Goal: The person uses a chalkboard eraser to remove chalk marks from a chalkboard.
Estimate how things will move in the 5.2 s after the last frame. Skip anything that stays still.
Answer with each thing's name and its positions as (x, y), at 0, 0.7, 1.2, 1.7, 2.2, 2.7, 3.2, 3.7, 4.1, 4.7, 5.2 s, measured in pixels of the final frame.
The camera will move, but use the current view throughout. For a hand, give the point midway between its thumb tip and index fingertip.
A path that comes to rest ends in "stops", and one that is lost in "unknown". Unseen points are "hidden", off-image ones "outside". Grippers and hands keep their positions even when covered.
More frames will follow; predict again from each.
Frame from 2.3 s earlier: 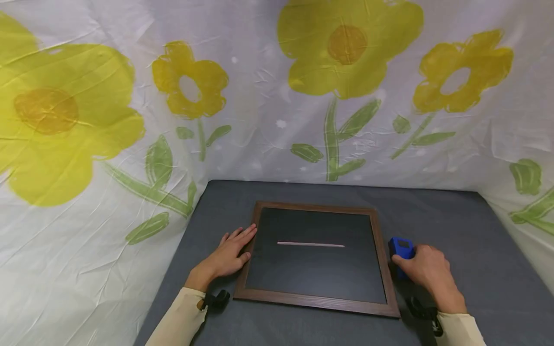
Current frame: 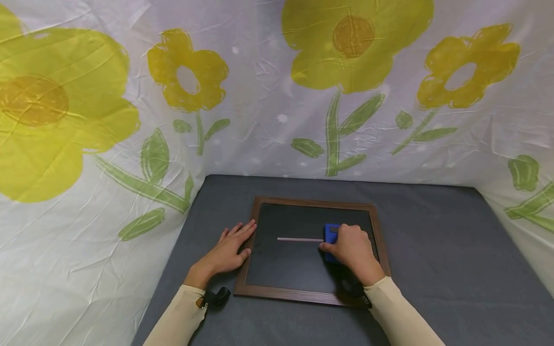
blue chalkboard eraser: (333, 243) (299, 240) (277, 238) (271, 238) (271, 238) (277, 239) (296, 240) (317, 242) (336, 243) (362, 246) (366, 247)
right hand: (326, 241) (288, 238) (266, 235) (260, 235) (261, 235) (267, 235) (288, 237) (309, 239) (329, 242) (355, 244) (359, 243)

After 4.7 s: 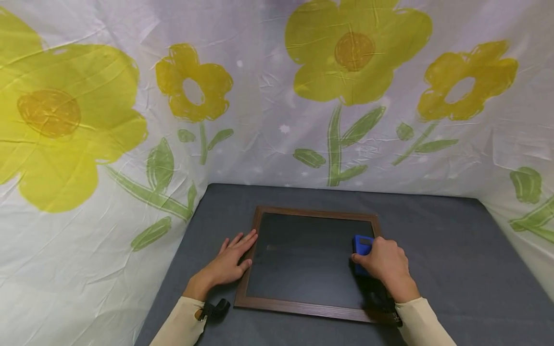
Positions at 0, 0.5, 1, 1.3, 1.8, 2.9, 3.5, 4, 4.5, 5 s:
blue chalkboard eraser: (364, 256) (368, 257) (367, 255) (366, 255) (355, 253) (312, 250) (292, 248) (280, 248) stops
right hand: (357, 254) (361, 253) (360, 253) (359, 252) (348, 251) (302, 247) (281, 246) (270, 245) stops

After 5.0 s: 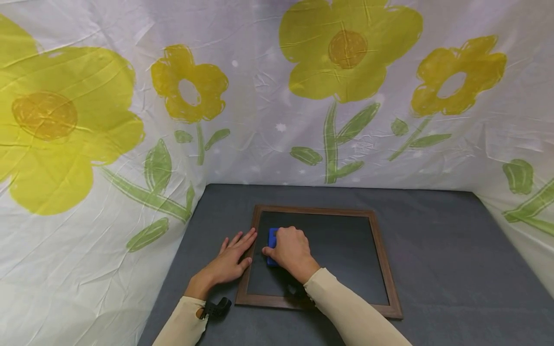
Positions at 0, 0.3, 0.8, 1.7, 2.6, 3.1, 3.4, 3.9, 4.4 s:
blue chalkboard eraser: (277, 246) (278, 247) (279, 247) (293, 248) (315, 249) (335, 250) (347, 251) (365, 252) (368, 252)
right hand: (267, 244) (267, 244) (270, 243) (284, 245) (308, 246) (328, 248) (340, 249) (357, 250) (361, 250)

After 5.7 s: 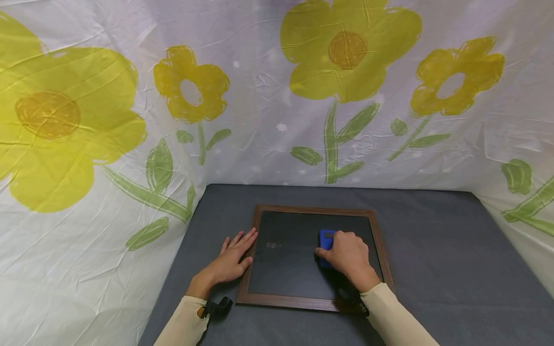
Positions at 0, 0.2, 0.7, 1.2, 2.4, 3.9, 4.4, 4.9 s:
blue chalkboard eraser: (329, 249) (323, 248) (311, 248) (293, 247) (269, 247) (313, 248) (328, 248) (347, 250)
right hand: (322, 247) (316, 247) (302, 245) (283, 245) (260, 243) (305, 245) (321, 246) (341, 248)

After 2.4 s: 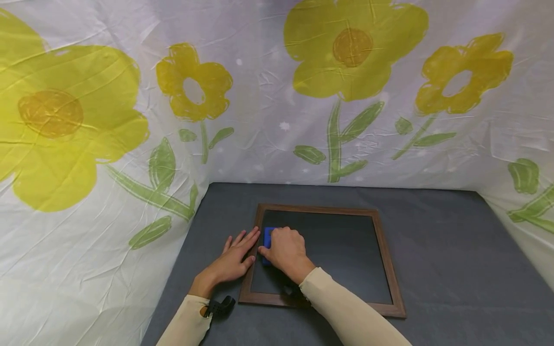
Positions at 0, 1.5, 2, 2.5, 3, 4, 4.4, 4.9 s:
blue chalkboard eraser: (272, 246) (316, 247) (331, 248) (350, 249) (368, 251) (370, 252) (356, 251) (331, 249)
right hand: (262, 242) (308, 244) (323, 246) (344, 248) (361, 250) (363, 251) (350, 250) (324, 248)

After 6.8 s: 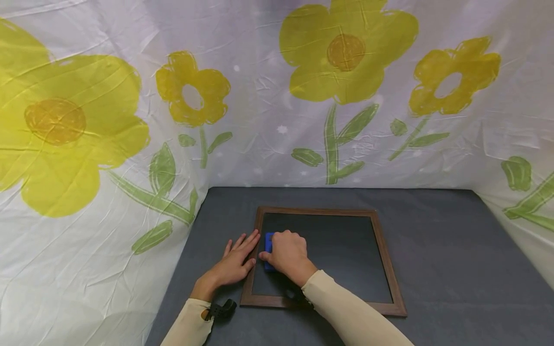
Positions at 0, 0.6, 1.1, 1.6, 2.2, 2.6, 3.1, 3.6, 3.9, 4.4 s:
blue chalkboard eraser: (274, 251) (273, 251) (281, 251) (297, 250) (317, 249) (333, 250) (350, 250) (366, 251) stops
right hand: (264, 248) (264, 248) (272, 247) (288, 246) (310, 246) (326, 247) (344, 248) (360, 249) stops

